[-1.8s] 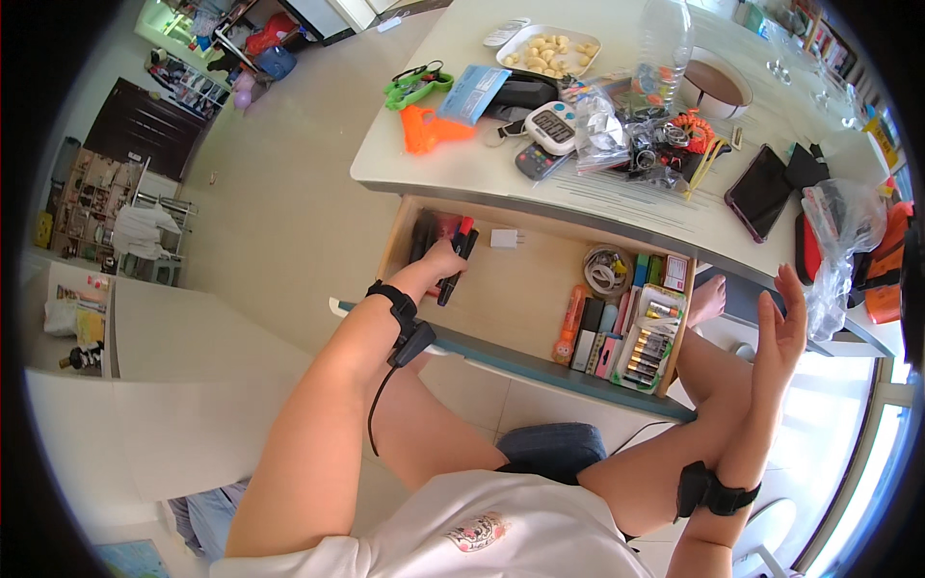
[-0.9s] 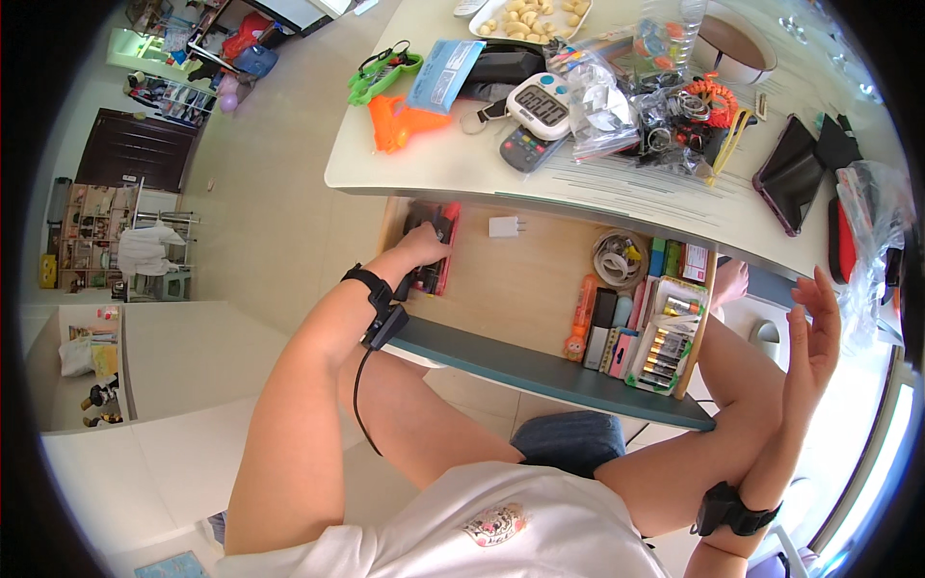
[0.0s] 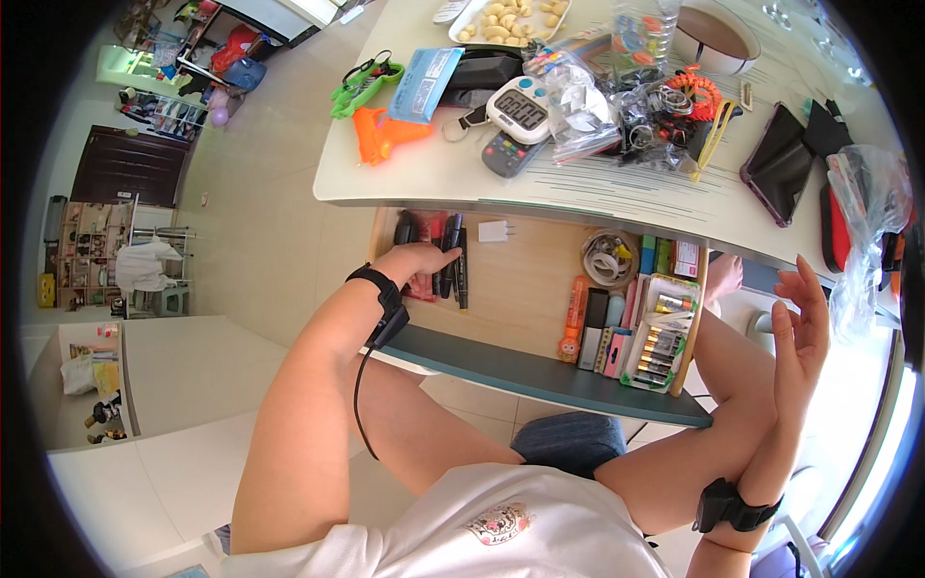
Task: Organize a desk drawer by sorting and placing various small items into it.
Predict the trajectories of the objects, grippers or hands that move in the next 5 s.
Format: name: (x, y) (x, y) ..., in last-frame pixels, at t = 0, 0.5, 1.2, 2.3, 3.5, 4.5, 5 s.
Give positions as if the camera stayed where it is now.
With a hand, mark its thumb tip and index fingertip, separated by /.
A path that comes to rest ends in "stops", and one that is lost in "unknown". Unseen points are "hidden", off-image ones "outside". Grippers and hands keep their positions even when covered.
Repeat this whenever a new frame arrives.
bunch of black and red pens: (451, 257) (462, 259) (470, 264) (465, 249) (460, 261) stops
white USB charger: (493, 231) (493, 231) (493, 231) (493, 231) (435, 223) (429, 234) (429, 234)
white digital timer: (520, 110) (520, 110) (520, 110) (520, 110) (520, 110) (506, 100) (403, 232)
left hand: (460, 253)/(432, 282) (467, 256)/(437, 274) (461, 264)/(442, 266) (446, 294)/(463, 283) (426, 237)/(441, 234) (522, 134)/(496, 81) (396, 250)/(394, 218)
right hand: (778, 306)/(800, 262) (772, 311)/(793, 262) (761, 316)/(777, 268) (760, 319)/(773, 272) (744, 318)/(755, 269) (730, 324)/(745, 281) (718, 337)/(727, 294)

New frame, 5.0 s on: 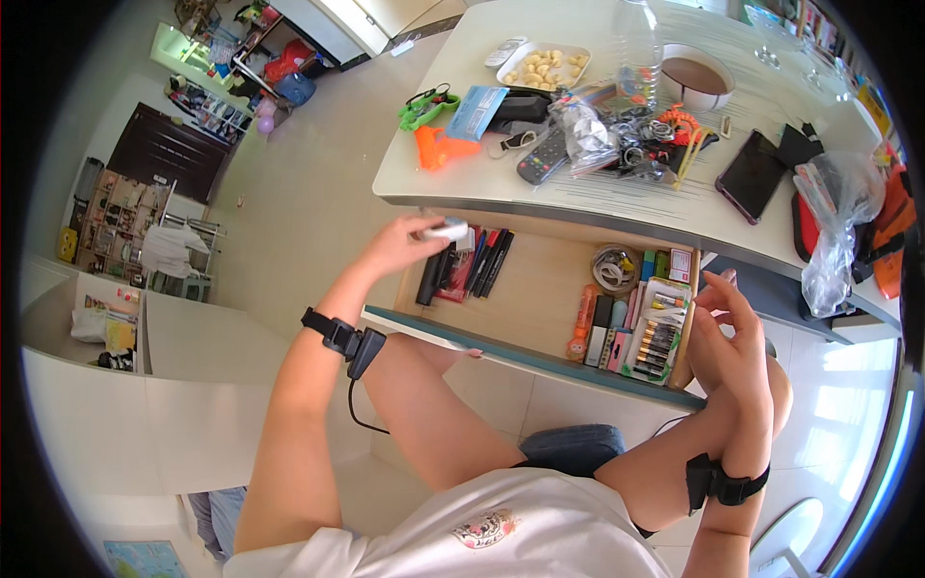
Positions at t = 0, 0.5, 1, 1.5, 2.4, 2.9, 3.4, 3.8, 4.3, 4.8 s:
white digital timer: (447, 230) (434, 247) (456, 237) (453, 236) (445, 233) stops
clear bag with white item: (588, 140) (588, 140) (588, 140) (588, 140) (525, 235) (496, 270) (484, 244) stops
larger clear bag of dark parts: (636, 139) (636, 139) (636, 139) (636, 139) (636, 139) (636, 139) (636, 139) (636, 139) (622, 127) (607, 113)
left hand: (440, 241)/(441, 217) (427, 269)/(438, 242) (443, 254)/(455, 233) (483, 230)/(492, 209) (533, 253)/(528, 207) (504, 279)/(497, 250) (491, 270)/(496, 249) (505, 147)/(504, 144) (596, 134)/(598, 116) (575, 112)/(567, 112)

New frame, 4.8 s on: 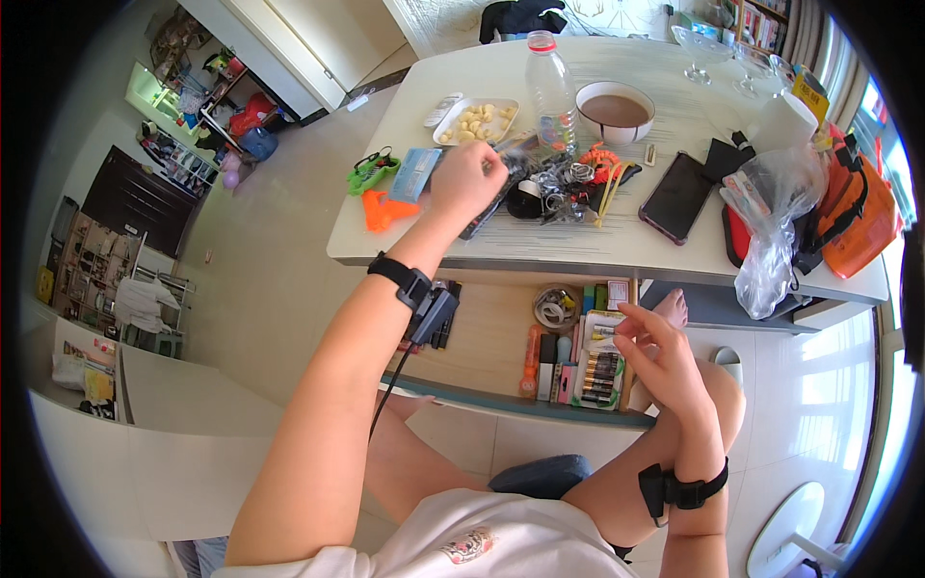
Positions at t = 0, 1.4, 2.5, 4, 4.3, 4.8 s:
larger clear bag of dark parts: (526, 163) (431, 258) (408, 355) (454, 355) (459, 338) (468, 313)
small clear bag of dark parts: (568, 212) (568, 212) (593, 262) (532, 396) (528, 350) (519, 298)
left hand: (499, 165)/(492, 166) (422, 255)/(429, 253) (404, 360)/(406, 359) (450, 362)/(440, 339) (453, 347)/(456, 328) (458, 313)/(440, 293)
right hand: (623, 341)/(625, 310) (617, 257)/(616, 230) (581, 233)/(584, 203) (534, 375)/(535, 356) (531, 342)/(533, 333) (525, 336)/(532, 325)

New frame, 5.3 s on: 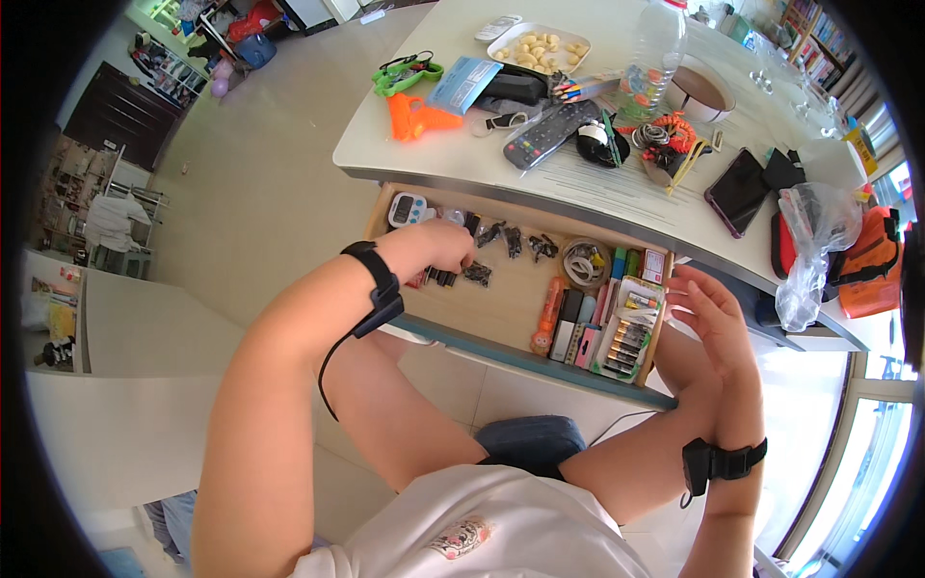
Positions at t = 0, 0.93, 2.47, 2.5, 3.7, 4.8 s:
black and white reel: (601, 143) (601, 143) (628, 271) (629, 270) (647, 240) (534, 278)
thin green tool: (613, 140) (613, 140) (638, 280) (639, 281) (581, 152) (530, 238)
left hand: (453, 275)/(467, 260) (532, 256)/(521, 251) (602, 244)/(595, 250) (604, 243)/(596, 248) (572, 168)/(567, 176) (517, 274)/(511, 278)
right hand: (691, 284)/(675, 269) (693, 288)/(679, 260) (689, 271)/(655, 285) (690, 271)/(656, 285) (688, 271)/(661, 258) (616, 305)/(597, 291)

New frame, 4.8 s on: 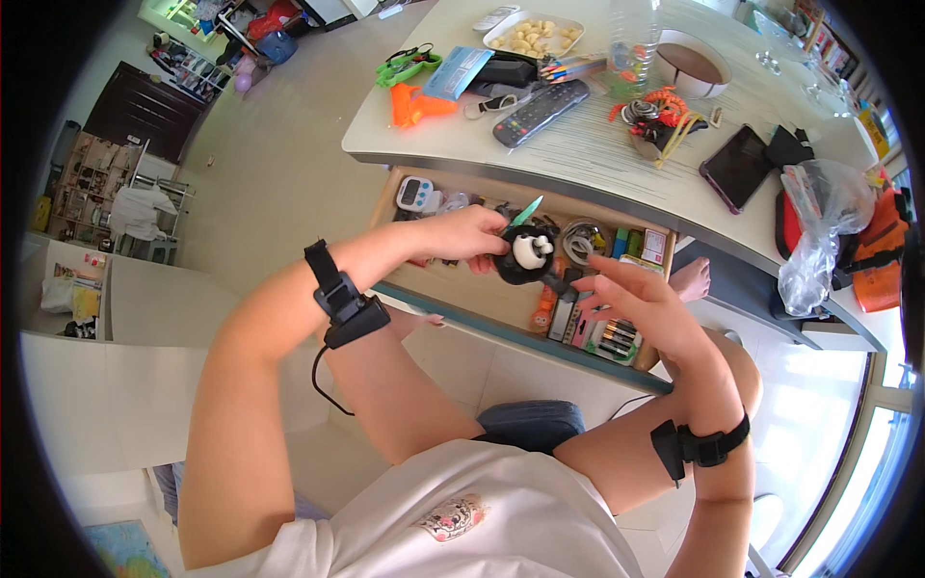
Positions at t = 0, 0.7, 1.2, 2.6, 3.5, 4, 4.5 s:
black and white reel: (528, 253) (423, 285) (428, 283) (436, 281) (443, 278) stops
gray remote in plastic sleeve: (541, 113) (541, 113) (541, 113) (541, 113) (551, 119) (611, 208) (683, 247)
left hand: (511, 248)/(506, 253) (401, 288)/(411, 281) (424, 257)/(429, 256) (415, 283)/(424, 274) (541, 159)/(512, 136) (590, 255)/(573, 235) (500, 104)/(514, 82)
right hand: (601, 277)/(588, 265) (613, 265)/(602, 241) (614, 267)/(603, 240) (619, 265)/(608, 236) (630, 265)/(616, 237) (625, 256)/(608, 235) (686, 239)/(659, 218)

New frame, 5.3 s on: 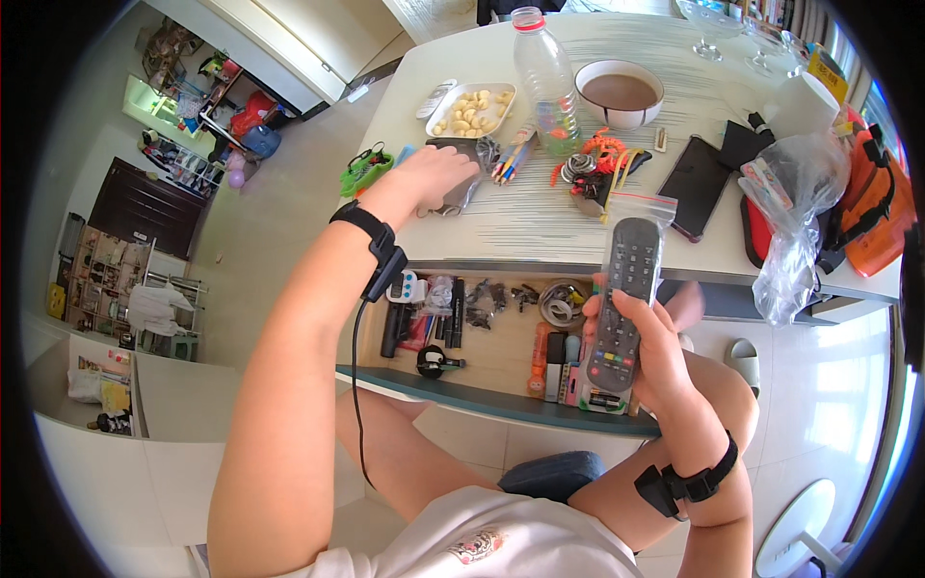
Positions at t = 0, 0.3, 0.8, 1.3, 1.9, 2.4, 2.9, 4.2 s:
gray remote in plastic sleeve: (624, 303) (621, 309) (608, 320) (621, 330) (597, 316) (458, 233) (480, 219) (517, 194)
black remotes in plastic wrap: (460, 173) (460, 145) (457, 164) (590, 326) (560, 320) (441, 233) (466, 216) (506, 202)
left hand: (434, 195)/(470, 174) (457, 161)/(466, 121) (473, 174)/(447, 137) (552, 399)/(587, 379) (574, 380)/(565, 322) (473, 251)/(470, 244) (481, 233)/(466, 222) (600, 212)/(576, 186)
right hand: (620, 293)/(601, 279) (614, 296)/(595, 285) (603, 288)/(581, 293) (589, 324)/(573, 314) (579, 317)/(565, 310) (566, 336)/(551, 312) (568, 341)/(547, 315) (579, 338)/(551, 319)

